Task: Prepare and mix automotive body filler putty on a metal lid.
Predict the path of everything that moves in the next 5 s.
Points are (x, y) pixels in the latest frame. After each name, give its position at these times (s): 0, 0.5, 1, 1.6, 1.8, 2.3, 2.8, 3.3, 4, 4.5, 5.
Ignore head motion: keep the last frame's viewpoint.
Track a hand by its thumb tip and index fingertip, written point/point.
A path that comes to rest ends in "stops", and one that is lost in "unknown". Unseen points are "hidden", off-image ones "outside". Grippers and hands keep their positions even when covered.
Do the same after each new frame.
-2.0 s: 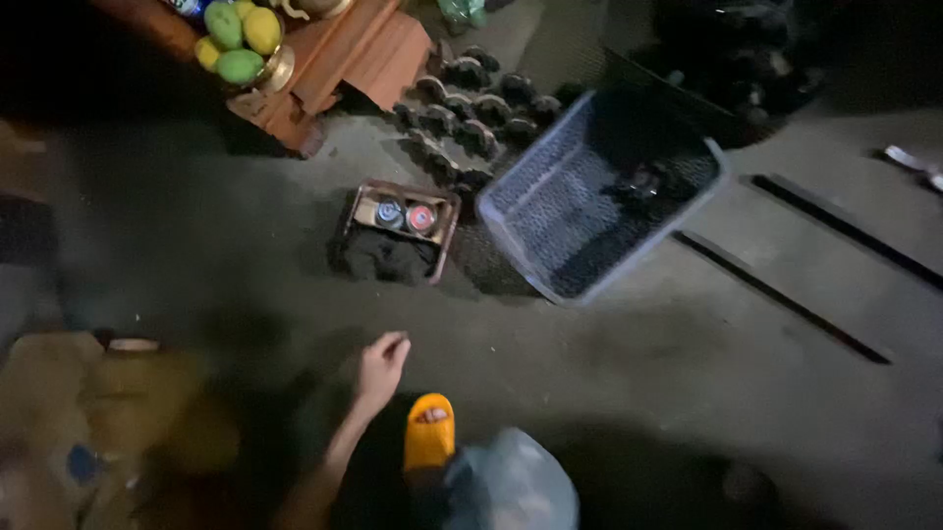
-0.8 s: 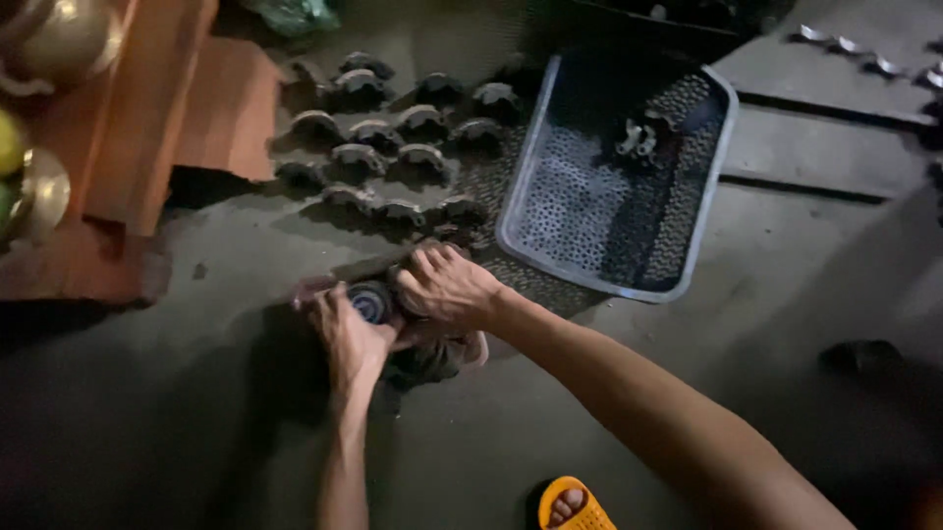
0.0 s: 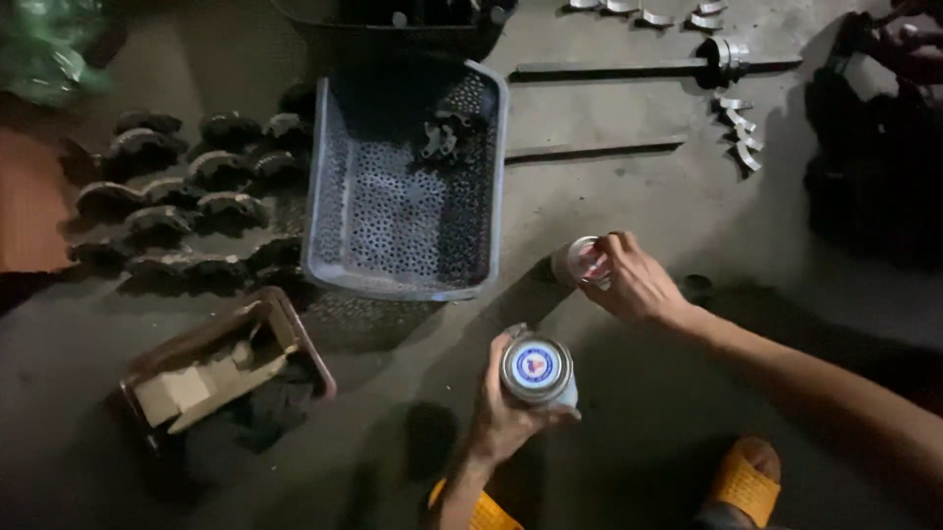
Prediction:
light blue tin can: (539, 377) (548, 371) (520, 380) (476, 346) (471, 336) (473, 326) stops
pink tin can: (584, 264) (592, 262) (592, 262) (592, 262) (592, 262) (590, 293) (592, 310) (579, 321) (594, 356) (542, 345) (592, 339)
metal lid with blue label: (535, 365) (550, 360) (572, 317) (510, 270) stops
metal lid with red label: (591, 261) (594, 259) (594, 259) (594, 259) (594, 259) (600, 285) (602, 300) (587, 312) (605, 349) (639, 378) (721, 359)
left hand: (561, 406)/(519, 334) (582, 400)/(557, 339) (552, 412)/(521, 353) (504, 363)/(454, 328) (505, 355)/(445, 324) (609, 344)/(547, 284) (615, 334)/(568, 281) (596, 345)/(568, 284) (593, 370)/(571, 312) (570, 374)/(514, 313) (602, 368)/(572, 301)
right hand: (590, 293)/(607, 240) (623, 398)/(573, 377) (595, 330)/(588, 318) (601, 364)/(603, 361) (617, 312)/(614, 293) (609, 321)/(592, 245) (632, 333)/(606, 314) (605, 303)/(584, 279) (600, 347)/(598, 313) (708, 429)/(703, 410) (742, 416)/(740, 389)

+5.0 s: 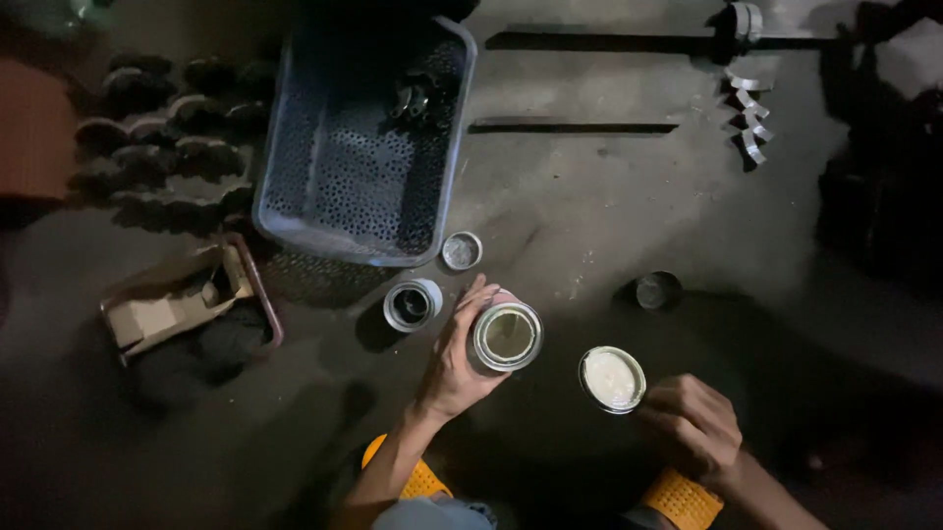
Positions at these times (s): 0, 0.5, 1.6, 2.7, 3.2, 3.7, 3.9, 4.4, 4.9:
pink tin can: (504, 334) (501, 327) (489, 313) (409, 334) (456, 342) (501, 379) (504, 389) (516, 376) (529, 380)
metal lid with red label: (611, 378) (583, 309) (542, 269) stops
thin metal spatula blade: hidden hidden hidden (720, 315) (723, 326) (616, 419) (643, 443) (667, 452) (606, 394)
left hand: (518, 363)/(487, 294) (525, 353)/(491, 296) (495, 350)/(462, 308) (416, 365)/(405, 313) (479, 380)/(445, 296) (499, 418)/(512, 318) (519, 425)/(517, 330) (518, 412)/(533, 336) (518, 417)/(544, 319)
right hand: (640, 435)/(643, 409) (595, 349)/(597, 340) (689, 310)/(691, 295) (764, 386)/(766, 361) (779, 422)/(788, 359) (693, 461)/(678, 439) (733, 483)/(716, 469) (732, 490)/(705, 473) (654, 466)/(628, 407)

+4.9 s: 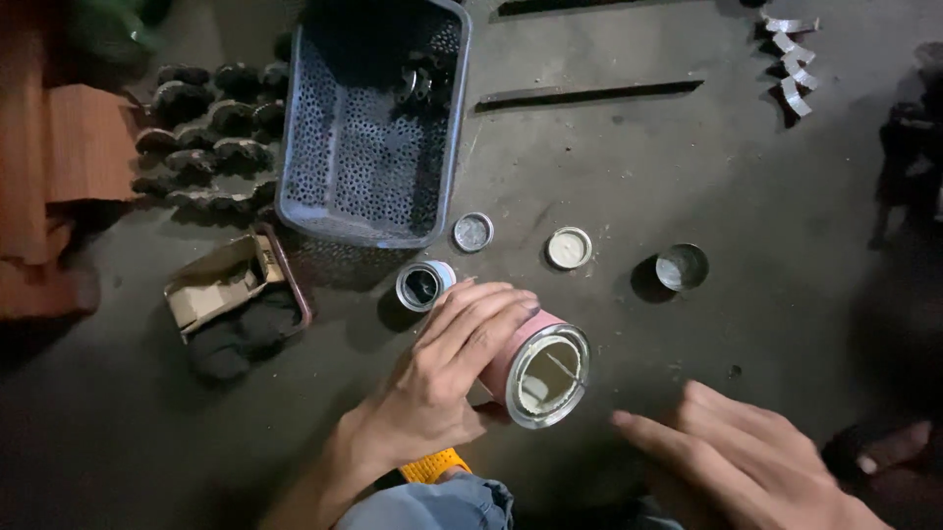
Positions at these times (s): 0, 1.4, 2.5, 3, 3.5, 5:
pink tin can: (532, 365) (529, 362) (527, 357) (528, 359) (521, 362) (507, 346)
thin metal spatula blade: (584, 387) (553, 375) (549, 372) (541, 368) (546, 381) (549, 353)
left hand: (514, 403)/(526, 304) (476, 386)/(513, 307) (493, 385)/(505, 299) (483, 388)/(510, 308) (518, 403)/(498, 301) (509, 403)/(479, 305)
right hand: (664, 466)/(635, 400) (586, 403)/(570, 376) (605, 451)/(570, 390) (587, 426)/(558, 362) (586, 415)/(568, 386) (596, 397)/(583, 362)

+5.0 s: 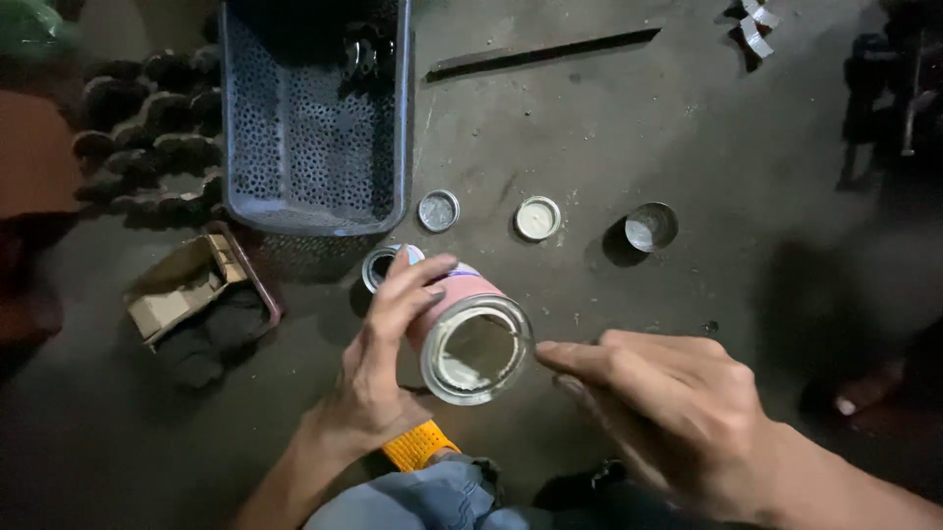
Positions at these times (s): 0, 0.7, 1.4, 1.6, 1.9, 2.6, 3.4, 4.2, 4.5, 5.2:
pink tin can: (470, 334) (468, 330) (478, 321) (478, 318) (471, 315) (456, 290) (503, 316) stops
thin metal spatula blade: (511, 339) (518, 368) (514, 327) (511, 324) (505, 325) (542, 356) (568, 225) (562, 233) (551, 246) (573, 242)
left hand: (481, 391)/(435, 294) (489, 360)/(416, 287) (477, 316)/(441, 282) (476, 318)/(436, 285) (481, 318)/(431, 277) (484, 316)/(417, 237) (498, 305)/(462, 260) (542, 249)/(522, 180) stops
right hand: (563, 379)/(545, 345) (570, 384)/(556, 364) (546, 352)/(530, 320) (547, 356)/(527, 320) (541, 358)/(527, 328) (656, 411)/(640, 380) (600, 222)/(590, 224) (572, 243)/(572, 234) (562, 261)/(554, 244) (589, 253)/(596, 261)

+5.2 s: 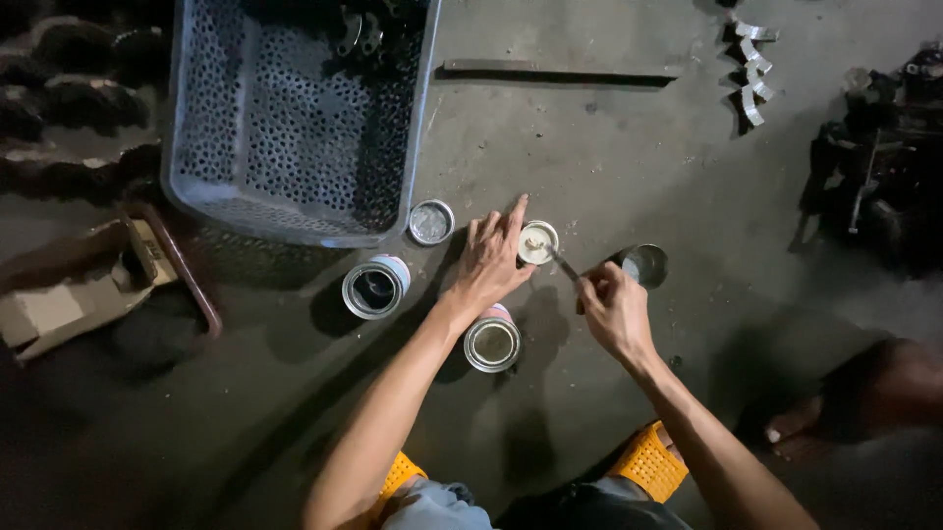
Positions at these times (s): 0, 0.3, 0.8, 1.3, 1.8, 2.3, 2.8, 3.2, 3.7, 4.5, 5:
light blue tin can: (374, 287) (374, 287) (374, 287) (374, 287) (374, 287) (374, 287) (374, 287) (374, 287) (374, 287) (370, 296) (367, 404)
thin metal spatula blade: (564, 265) (564, 271) (569, 266) (576, 269) (575, 271) (573, 262) (571, 278) (604, 276) (563, 302) (560, 314) (561, 324)
left hand: (531, 268)/(522, 195) (531, 266)/(522, 194) (531, 264)/(522, 193) (534, 266)/(525, 192) (534, 265)/(525, 193) (532, 266)/(523, 192) (534, 264)/(523, 195) (509, 266)/(510, 232) (424, 369)/(388, 341) (403, 301)/(335, 274) (390, 374)/(311, 337)
right hand: (582, 279)/(585, 287) (577, 281)/(586, 283) (583, 280)/(589, 279) (586, 275)/(597, 278) (582, 286)/(591, 283) (592, 285)/(599, 282) (598, 290)/(600, 296) (618, 306)/(619, 302) (563, 328)/(570, 327) (582, 349)/(574, 352) (616, 372)/(602, 331)

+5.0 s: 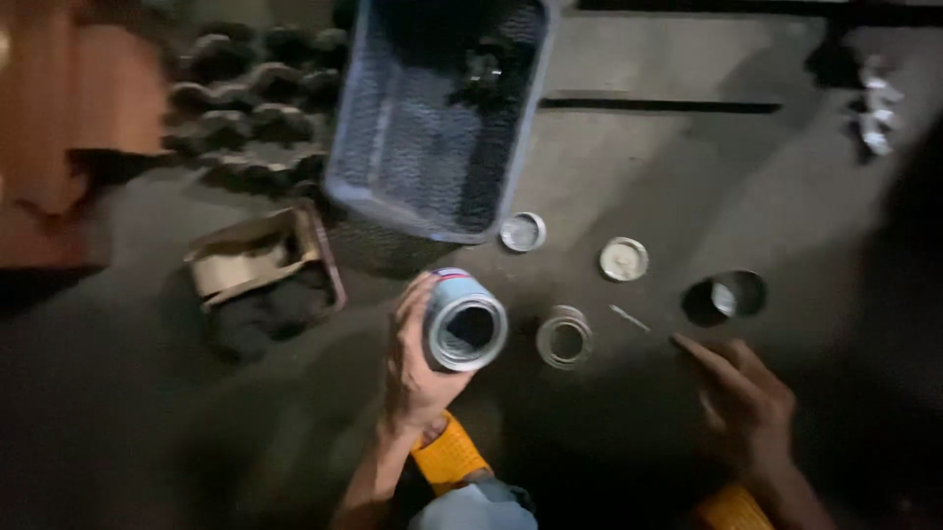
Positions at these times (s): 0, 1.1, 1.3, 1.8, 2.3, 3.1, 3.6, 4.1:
light blue tin can: (464, 321) (486, 377) (485, 377) (517, 357) (574, 376) (587, 373) (590, 376) (599, 361)
thin metal spatula blade: (642, 325) (658, 338) (664, 355) (673, 381) (541, 391) (572, 365) (571, 373) (583, 373)
left hand: (479, 341)/(423, 291) (491, 403)/(450, 321) (514, 402)/(449, 316) (497, 412)/(471, 336) (530, 381)/(538, 318) (533, 374)/(540, 326) (541, 373)/(542, 339) (558, 419)/(520, 315)
right hand: (701, 380)/(686, 334) (731, 381)/(731, 356) (757, 394)/(751, 379) (771, 423)/(763, 394) (657, 452)/(633, 410) (614, 427)/(592, 368) (616, 419)/(588, 368) (645, 435)/(631, 384)

